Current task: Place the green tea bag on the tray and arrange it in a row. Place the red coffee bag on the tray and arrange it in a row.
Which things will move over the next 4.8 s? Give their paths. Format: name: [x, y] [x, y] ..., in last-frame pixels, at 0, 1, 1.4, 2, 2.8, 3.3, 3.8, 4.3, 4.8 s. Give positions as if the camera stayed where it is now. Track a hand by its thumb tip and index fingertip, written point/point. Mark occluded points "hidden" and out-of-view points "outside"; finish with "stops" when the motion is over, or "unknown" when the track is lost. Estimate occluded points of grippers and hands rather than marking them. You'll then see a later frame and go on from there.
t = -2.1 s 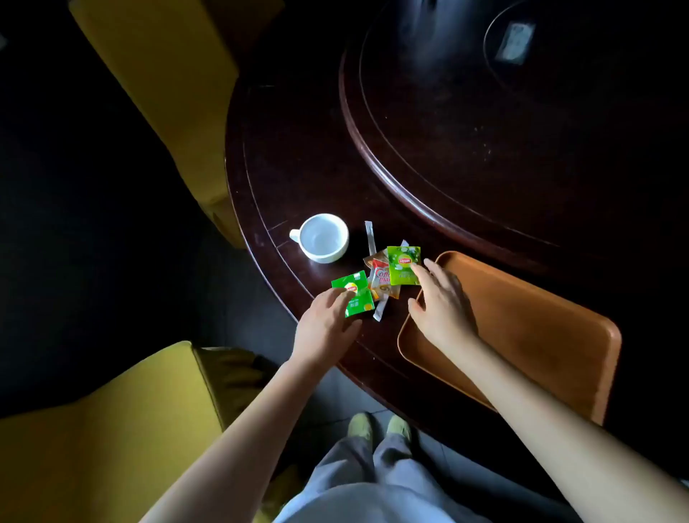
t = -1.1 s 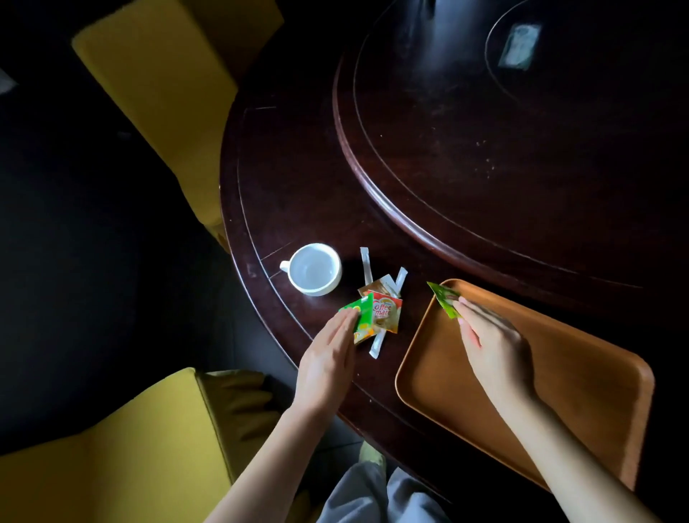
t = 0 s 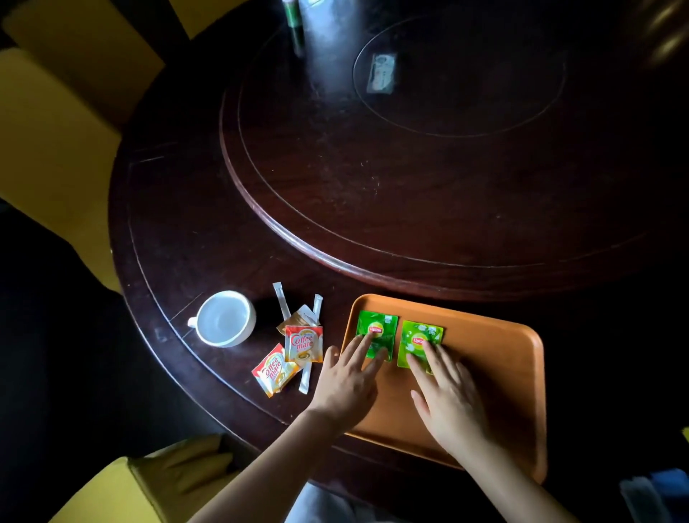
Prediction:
light green tea bag: [420, 345] [424, 332] stops
red Coffee-mate packet: [276, 370] [276, 370] [275, 363] [262, 367] [366, 388] [368, 382] stops
red Coffee-mate packet: [304, 343] [304, 343] [301, 342] [304, 340] [420, 399] [418, 385] stops
left hand: [371, 396]/[380, 359] [320, 379]/[319, 345] [290, 403]/[279, 369] [259, 384]/[265, 370] [365, 420]/[367, 390] [380, 431]/[378, 394] [377, 418]/[380, 384] [366, 416]/[366, 376] [288, 403]/[290, 365]
right hand: [415, 396]/[415, 363] [375, 370]/[373, 340] [319, 373]/[306, 342] [323, 351]/[314, 341] [424, 428]/[421, 408] [405, 431]/[408, 401] [402, 423]/[408, 393] [404, 405]/[406, 386] [326, 353]/[307, 325]

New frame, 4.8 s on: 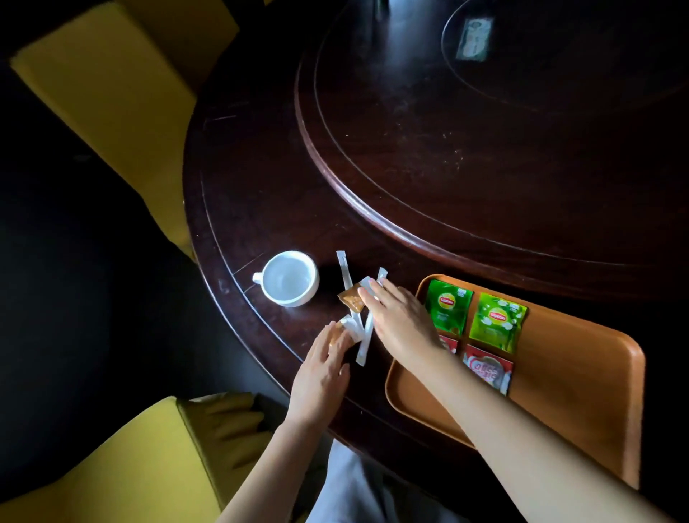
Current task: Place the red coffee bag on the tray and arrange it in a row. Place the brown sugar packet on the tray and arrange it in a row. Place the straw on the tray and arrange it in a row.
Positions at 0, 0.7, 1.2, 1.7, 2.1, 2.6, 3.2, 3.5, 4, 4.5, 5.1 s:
brown sugar packet: [343, 333] [352, 338] [420, 403] [419, 399] [419, 390] [416, 387] stops
brown sugar packet: [357, 295] [386, 303] [473, 422] [486, 429] [479, 417] [478, 417] [474, 418] stops
white wrapped straw: [350, 290] [350, 290] [350, 290] [350, 290] [350, 290] [350, 290] [350, 290] [350, 290] [349, 288] [349, 304] [328, 324]
white wrapped straw: [371, 317] [371, 317] [371, 317] [371, 317] [371, 317] [371, 317] [371, 317] [371, 317] [373, 316] [371, 316] [368, 298]
left hand: [342, 372]/[348, 334] [344, 353]/[349, 350] [411, 419]/[416, 412] [428, 460]/[433, 411] [433, 459]/[444, 408] [443, 459]/[458, 421] [386, 404]/[387, 369] [353, 322]/[342, 322] [357, 306]/[342, 307] [341, 319]/[345, 322] [326, 344]/[330, 346]
right hand: [385, 329]/[369, 297] [396, 312]/[388, 299] [483, 438]/[478, 420] [465, 471]/[477, 422] [455, 478]/[468, 426] [466, 474]/[470, 426] [450, 423]/[451, 393] [380, 364]/[389, 354] [373, 299]/[386, 299] [379, 303]/[382, 301] [375, 305]/[381, 298]

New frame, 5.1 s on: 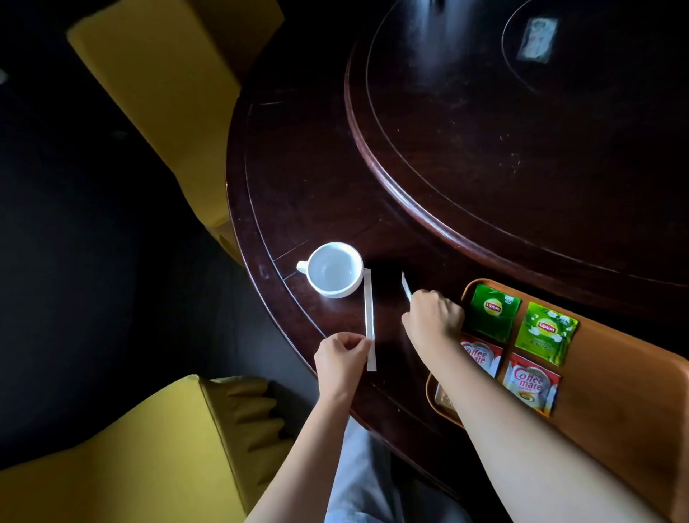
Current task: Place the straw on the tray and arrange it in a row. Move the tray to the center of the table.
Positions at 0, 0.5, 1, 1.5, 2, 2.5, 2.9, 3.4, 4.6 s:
white wrapped straw: [369, 319] [412, 322] [606, 416] [620, 421] [604, 412] [611, 412] [603, 406] [594, 405] [626, 205]
white wrapped straw: [410, 297] [456, 330] [623, 434] [642, 443] [647, 443] [632, 426] [632, 425] [635, 427] [665, 219]
left hand: [368, 339]/[371, 341] [407, 347]/[412, 348] [583, 435]/[585, 438] [597, 424]/[595, 418] [581, 464]/[595, 407] [609, 458]/[625, 400] [604, 454]/[618, 397] [592, 450]/[619, 400] [456, 354]/[444, 325]
right hand: [418, 305]/[422, 298] [458, 321]/[452, 330] [625, 418]/[620, 420] [663, 440]/[678, 420] [639, 481]/[635, 436] [603, 461]/[626, 421] [601, 463]/[626, 419] [611, 471]/[631, 421] [674, 475]/outside

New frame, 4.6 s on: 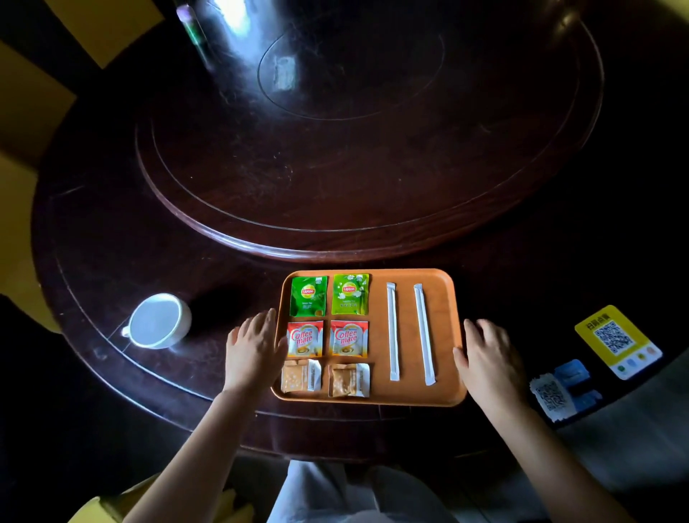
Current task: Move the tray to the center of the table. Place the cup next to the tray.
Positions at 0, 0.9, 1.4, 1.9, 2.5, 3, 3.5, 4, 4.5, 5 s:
white cup: [159, 321] [159, 321] [159, 321] [159, 321] [159, 321] [159, 321] [159, 321] [159, 321] [157, 319] [166, 270]
left hand: [285, 343]/[273, 324] [256, 351]/[267, 333] [228, 283]/[240, 266] [249, 208]/[256, 197] [258, 200]/[263, 192] [248, 196]/[257, 197] [189, 304]/[195, 300] [146, 333]/[126, 319] [141, 346]/[147, 348] [139, 286]/[147, 285]
right hand: [457, 353]/[471, 326] [462, 357]/[454, 345] [430, 280]/[418, 267] [417, 200]/[411, 194] [418, 187]/[417, 187] [422, 194]/[422, 184] [323, 296]/[320, 288] [297, 311]/[298, 292] [306, 316]/[298, 293] [307, 316]/[297, 293]

